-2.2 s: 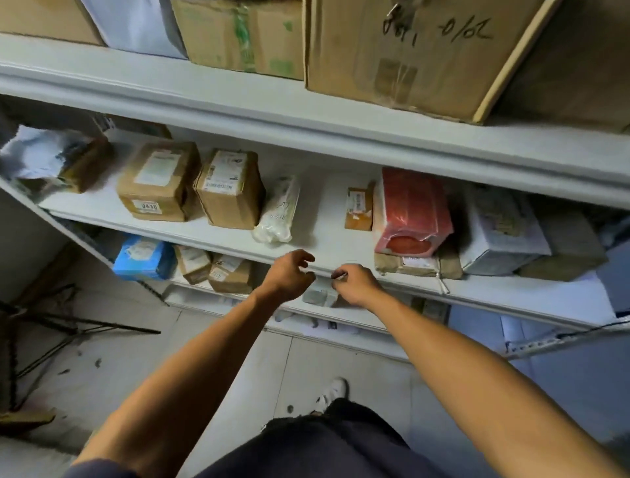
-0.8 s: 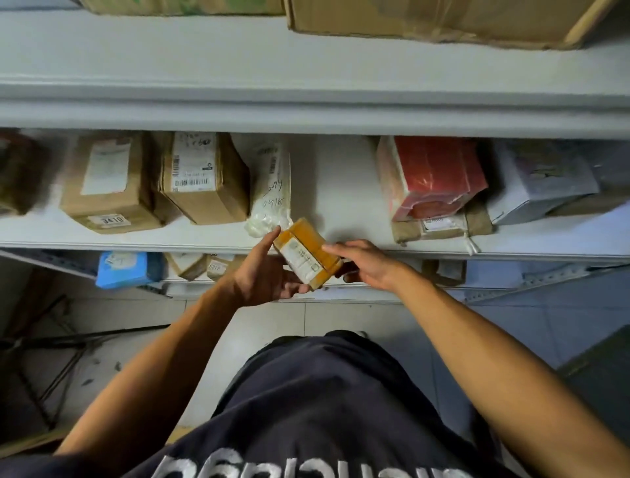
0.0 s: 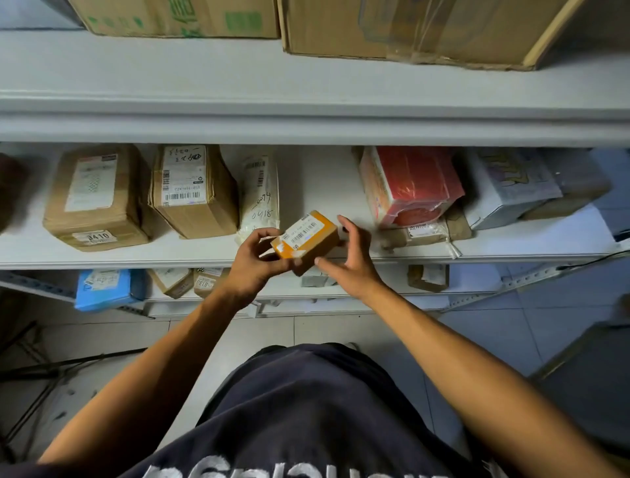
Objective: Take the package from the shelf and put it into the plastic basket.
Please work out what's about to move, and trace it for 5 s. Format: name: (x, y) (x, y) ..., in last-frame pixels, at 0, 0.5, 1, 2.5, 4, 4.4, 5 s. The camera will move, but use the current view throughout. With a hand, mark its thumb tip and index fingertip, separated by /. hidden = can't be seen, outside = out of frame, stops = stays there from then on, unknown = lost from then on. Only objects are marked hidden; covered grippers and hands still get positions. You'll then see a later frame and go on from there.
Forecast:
small orange box: (306, 239) (310, 187) stops
red plastic-wrapped box: (411, 185) (411, 185) (411, 185) (387, 286) (395, 258) (387, 264) (382, 267)
left hand: (298, 268)/(282, 239) (308, 259)/(296, 227) (359, 223)/(355, 216) (344, 338)/(360, 291) (359, 251)/(377, 221) (335, 261)/(339, 201) (335, 246)/(340, 250)
right hand: (315, 259)/(334, 220) (317, 223)/(321, 204) (447, 217)/(454, 220) (414, 307)/(405, 266) (437, 245)/(402, 244) (424, 254)/(395, 240) (416, 263)/(396, 240)

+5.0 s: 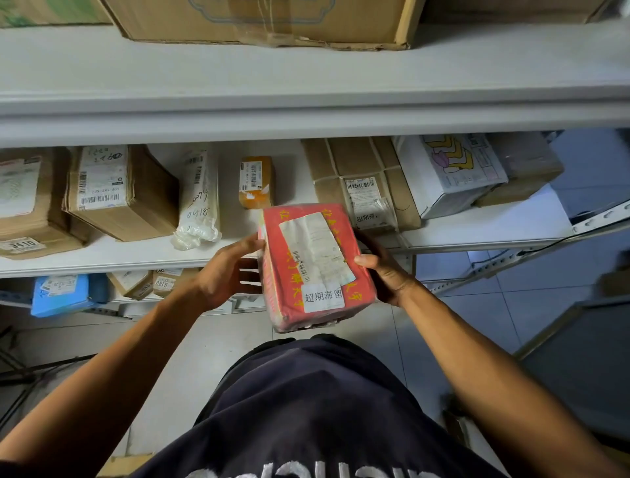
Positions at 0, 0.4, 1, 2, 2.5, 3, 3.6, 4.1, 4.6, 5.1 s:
red plastic-wrapped box: (316, 264) (307, 276) (336, 384) outside outside outside outside outside outside outside
left hand: (262, 244)/(276, 247) (270, 259)/(279, 251) (322, 342)/(329, 343) outside outside outside outside outside outside outside
right hand: (347, 259)/(337, 234) (337, 276)/(339, 244) (363, 415)/(391, 389) outside outside outside outside outside outside outside

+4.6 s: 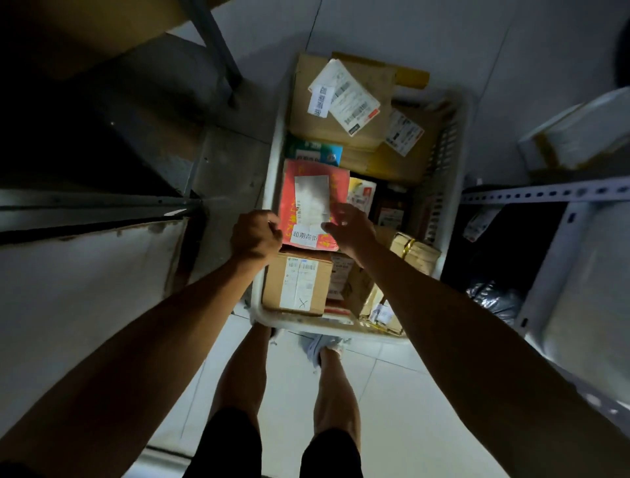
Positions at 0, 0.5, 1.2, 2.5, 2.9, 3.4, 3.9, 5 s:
left hand: (276, 232)/(282, 230) (201, 364)/(190, 335) outside outside outside outside outside outside
right hand: (324, 225)/(333, 207) (258, 346)/(246, 307) outside outside outside outside outside outside

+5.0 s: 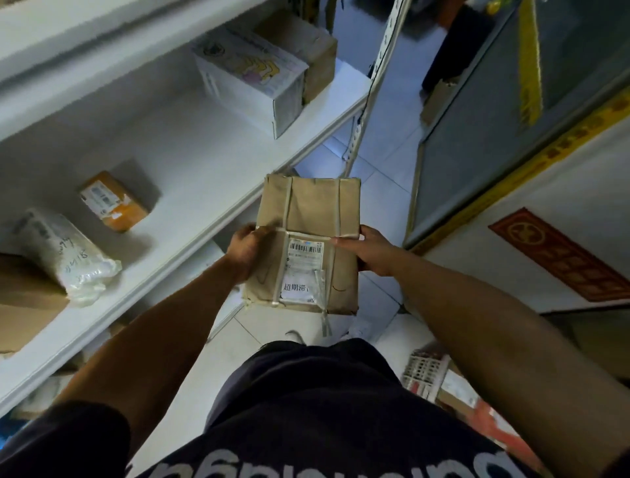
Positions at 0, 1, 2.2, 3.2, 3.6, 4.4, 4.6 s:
flat brown parcel tied with string: (305, 243) (459, 319) (574, 420) (464, 395) (476, 405) (470, 411) (470, 411)
left hand: (278, 223)/(272, 230) (428, 283)/(423, 278) (561, 387)/(554, 379) (463, 374)/(456, 364) (454, 388)/(446, 384) (452, 403)/(447, 401) (468, 396)/(467, 399)
right hand: (330, 240)/(338, 232) (480, 336)/(486, 332) (567, 442)/(553, 455) (461, 411)/(453, 427) (480, 422)/(498, 435) (471, 419)/(479, 413) (489, 419)/(490, 415)

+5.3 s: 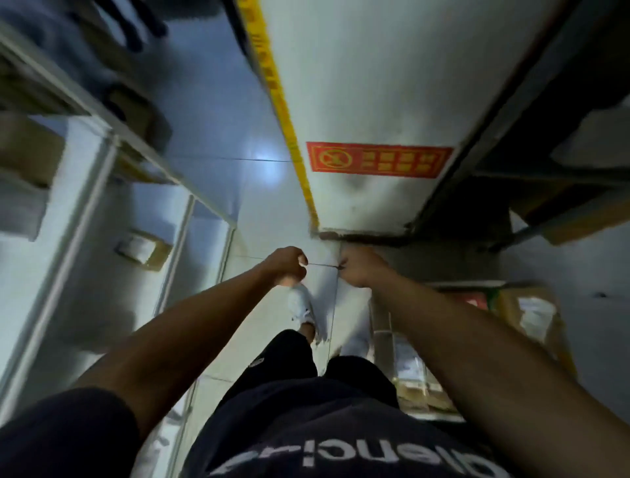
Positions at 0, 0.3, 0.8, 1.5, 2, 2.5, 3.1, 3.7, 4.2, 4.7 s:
white box with cartoon print: (20, 205) (20, 205) (20, 205) outside outside (27, 260) (96, 224) (245, 203) (387, 251) (412, 288)
left hand: (297, 268)/(305, 263) (192, 295)/(199, 285) (85, 337)/(94, 325) outside/(4, 265) (16, 298)/(26, 287) outside outside/(13, 254) (156, 218)/(194, 206) (313, 225)/(323, 242) (411, 258)/(405, 263)
right hand: (339, 274)/(339, 272) (246, 274)/(248, 264) (132, 310)/(135, 301) outside outside outside/(22, 213) (46, 168)/(61, 179) (221, 225)/(232, 232) (429, 260)/(420, 268) (493, 289)/(462, 294)

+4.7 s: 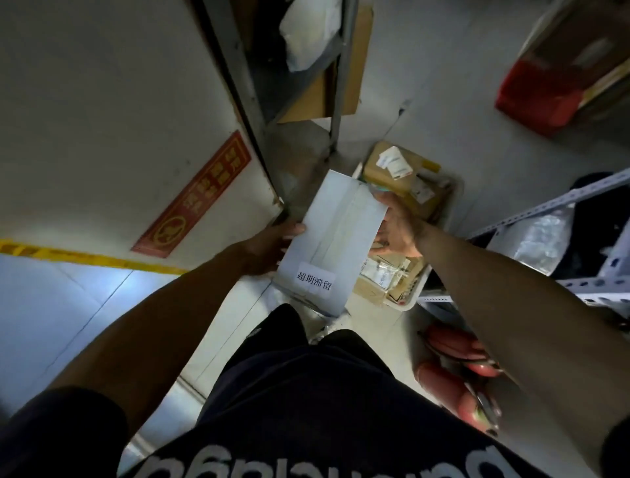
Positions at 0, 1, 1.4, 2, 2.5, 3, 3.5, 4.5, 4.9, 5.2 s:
white box with cartoon print: (331, 242) (385, 221) (432, 200) (438, 199) (431, 187) (427, 187) (427, 187) hidden hidden hidden
left hand: (309, 233)/(308, 236) (376, 212)/(374, 203) (427, 191)/(420, 186) (427, 193)/(427, 191) (421, 179)/(421, 179) (421, 190)/(418, 189) (381, 243)/(377, 237) outside outside outside
right hand: (368, 193)/(357, 212) (390, 215)/(393, 222) (435, 200)/(441, 199) (441, 203)/(451, 198) (435, 188)/(445, 185) (434, 198)/(441, 192) (398, 241)/(401, 243) outside outside outside

